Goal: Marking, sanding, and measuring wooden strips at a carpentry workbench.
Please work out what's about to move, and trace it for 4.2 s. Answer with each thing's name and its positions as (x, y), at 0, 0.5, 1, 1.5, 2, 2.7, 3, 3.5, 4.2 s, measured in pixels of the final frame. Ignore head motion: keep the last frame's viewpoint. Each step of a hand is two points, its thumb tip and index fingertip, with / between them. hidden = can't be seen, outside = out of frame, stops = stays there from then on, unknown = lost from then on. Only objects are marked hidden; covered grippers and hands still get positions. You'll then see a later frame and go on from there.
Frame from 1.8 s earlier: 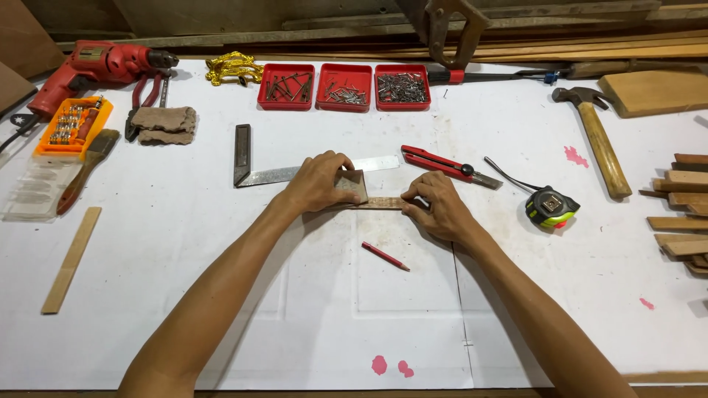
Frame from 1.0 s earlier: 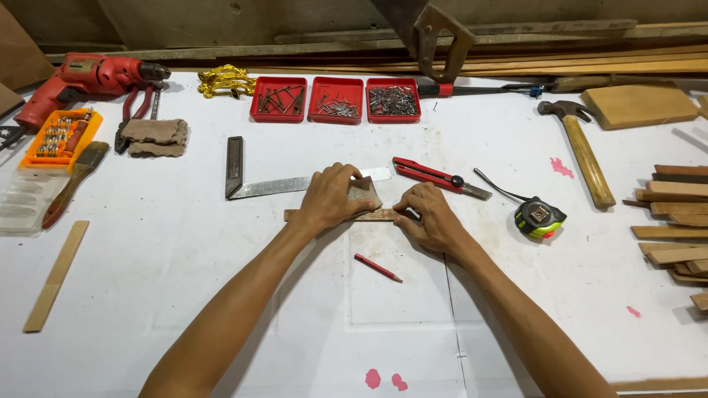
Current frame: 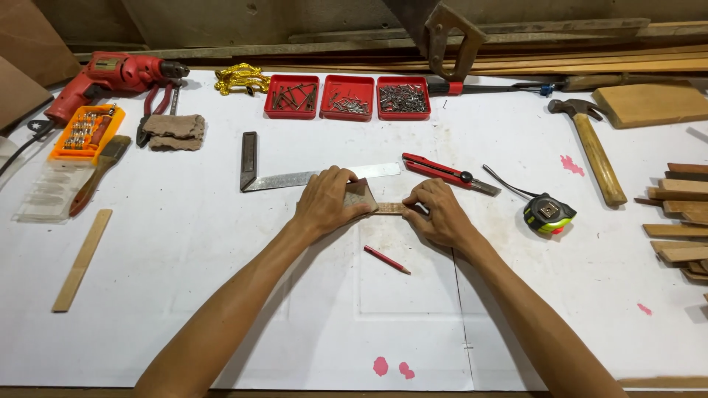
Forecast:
folded sandpaper: (358, 196) (371, 191) (379, 187) (364, 194) (364, 196) (375, 197) (382, 189) (382, 192) (353, 195)
short brown wooden strip: (372, 208) (362, 209) (361, 209) (361, 209) (361, 208) (361, 209) (356, 209) (362, 207) (364, 209)
left hand: (368, 211)/(352, 183) (384, 207)/(366, 180) (392, 200)/(374, 174) (380, 209)/(359, 183) (383, 212)/(359, 187) (390, 209)/(364, 188) (397, 195)/(373, 178) (395, 199)/(372, 184) (372, 204)/(350, 185)

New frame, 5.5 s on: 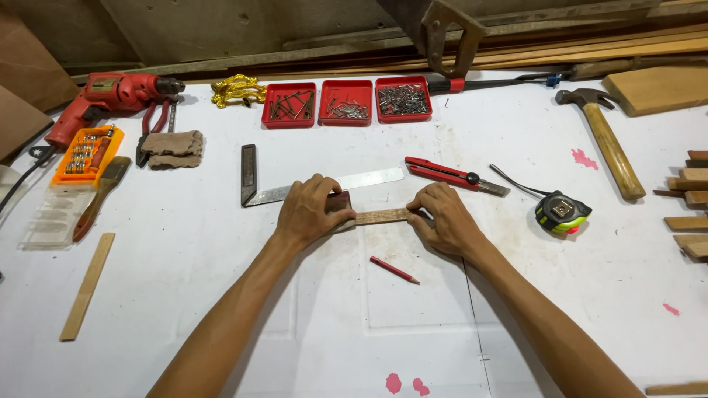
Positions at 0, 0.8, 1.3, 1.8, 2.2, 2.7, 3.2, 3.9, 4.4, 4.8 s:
folded sandpaper: (337, 206) (367, 198) (342, 208) (367, 204) (367, 200) (347, 209) (379, 201) (385, 203) (368, 202) (346, 205)
left hand: (356, 218)/(336, 196) (384, 208)/(364, 189) (359, 219)/(339, 197) (382, 214)/(364, 193) (384, 210)/(365, 190) (364, 219)/(343, 199) (395, 210)/(375, 190) (400, 212)/(382, 189) (387, 212)/(365, 192) (364, 213)/(341, 197)

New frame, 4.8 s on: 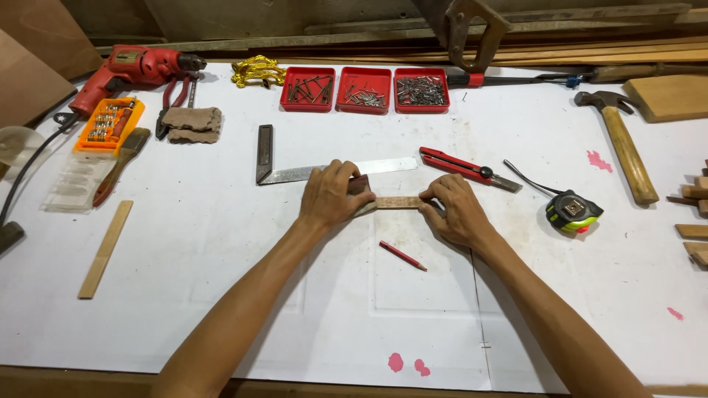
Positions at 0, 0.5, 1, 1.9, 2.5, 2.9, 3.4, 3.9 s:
folded sandpaper: (358, 190) (399, 181) (346, 206) (265, 226) (271, 250) (278, 226) (282, 240) (290, 251)
short brown wooden strip: (378, 202) (375, 201) (374, 207) (288, 247) (291, 240) (290, 242) (295, 240) (302, 239)
left hand: (375, 200)/(354, 182) (413, 189)/(395, 170) (362, 190)/(342, 188) (250, 211)/(242, 191) (296, 280)/(278, 216) (295, 239)/(279, 196) (299, 256)/(285, 209) (302, 269)/(293, 222)
right hand: (422, 209)/(426, 200) (417, 207)/(423, 199) (400, 218)/(405, 208) (291, 269)/(299, 239) (304, 302)/(295, 219) (300, 302)/(291, 209) (303, 301)/(299, 201) (308, 298)/(308, 204)

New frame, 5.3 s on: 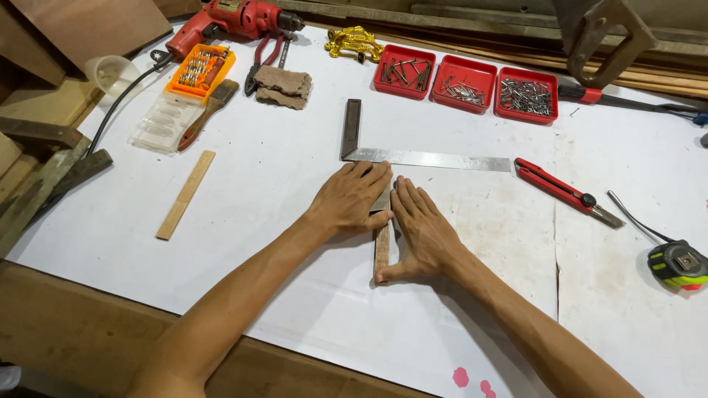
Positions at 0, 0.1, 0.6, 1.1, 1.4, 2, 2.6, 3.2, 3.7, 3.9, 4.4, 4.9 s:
folded sandpaper: (379, 199) (376, 211) (376, 222) (375, 218) (369, 235) (370, 218) (377, 188) (362, 226) (370, 217) (368, 240) (380, 181) (369, 236)
left hand: (388, 215)/(384, 173) (388, 229)/(385, 184) (387, 240)/(385, 196) (382, 236)/(383, 193) (380, 263)/(378, 214) (379, 240)/(378, 193) (387, 202)/(381, 161) (372, 248)/(372, 203) (380, 236)/(380, 194) (383, 265)/(378, 221) (390, 196)/(386, 164) (375, 261)/(379, 216)

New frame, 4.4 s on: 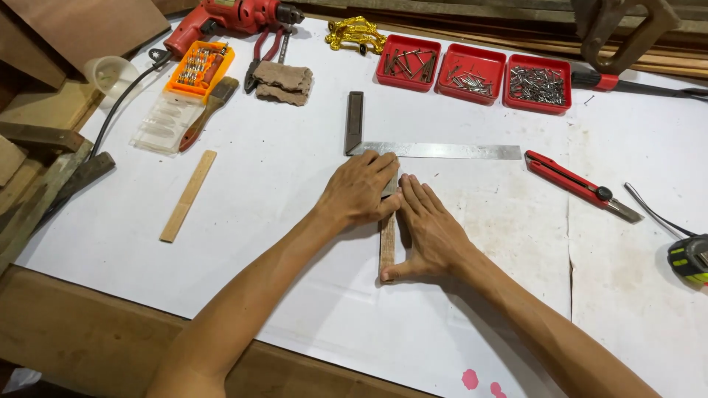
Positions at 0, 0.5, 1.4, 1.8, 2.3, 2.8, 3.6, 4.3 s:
folded sandpaper: (387, 182) (376, 240) (354, 206) (341, 207) stops
short brown wooden strip: (388, 222) (389, 219) (387, 219) (388, 221) (399, 195) (525, 244) (579, 294) (573, 292)
left hand: (397, 199)/(393, 165) (383, 267)/(386, 220) (367, 239)/(370, 199) (402, 235)/(377, 229) (412, 217)/(391, 193) (556, 266)/(535, 228) (611, 297)/(590, 270) (599, 202)/(601, 178)
right hand: (383, 283)/(403, 189) (384, 282)/(403, 191) (382, 285)/(399, 191) (400, 247)/(401, 195) (422, 235)/(417, 184) (562, 271)/(549, 232) (647, 301)/(628, 265) (614, 208)/(615, 189)

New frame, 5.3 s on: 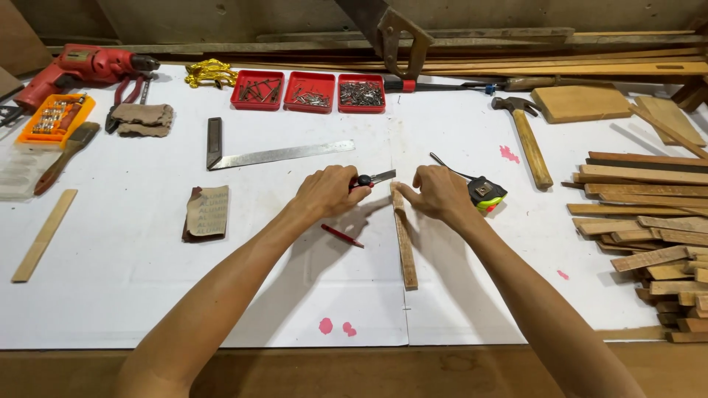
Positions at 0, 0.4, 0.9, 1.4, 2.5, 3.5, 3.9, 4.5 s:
short brown wooden strip: (404, 237) (427, 242) (394, 186) (403, 196) stops
red utility knife: (354, 184) (347, 192) (333, 173) (331, 192) (327, 190) (330, 191) (330, 189) (326, 185)
left hand: (368, 192)/(350, 192) (361, 193)/(353, 191) (344, 172)/(338, 172) (344, 186)/(347, 168) (342, 188)/(350, 175) (349, 192)/(357, 169) (350, 190)/(358, 172) (345, 186)/(354, 172)
right hand: (397, 190)/(421, 191) (389, 199)/(402, 196) (370, 169)/(377, 167) (356, 190)/(359, 180) (360, 190)/(362, 188) (367, 188)/(365, 180) (365, 186)/(367, 176) (359, 188)/(363, 178)

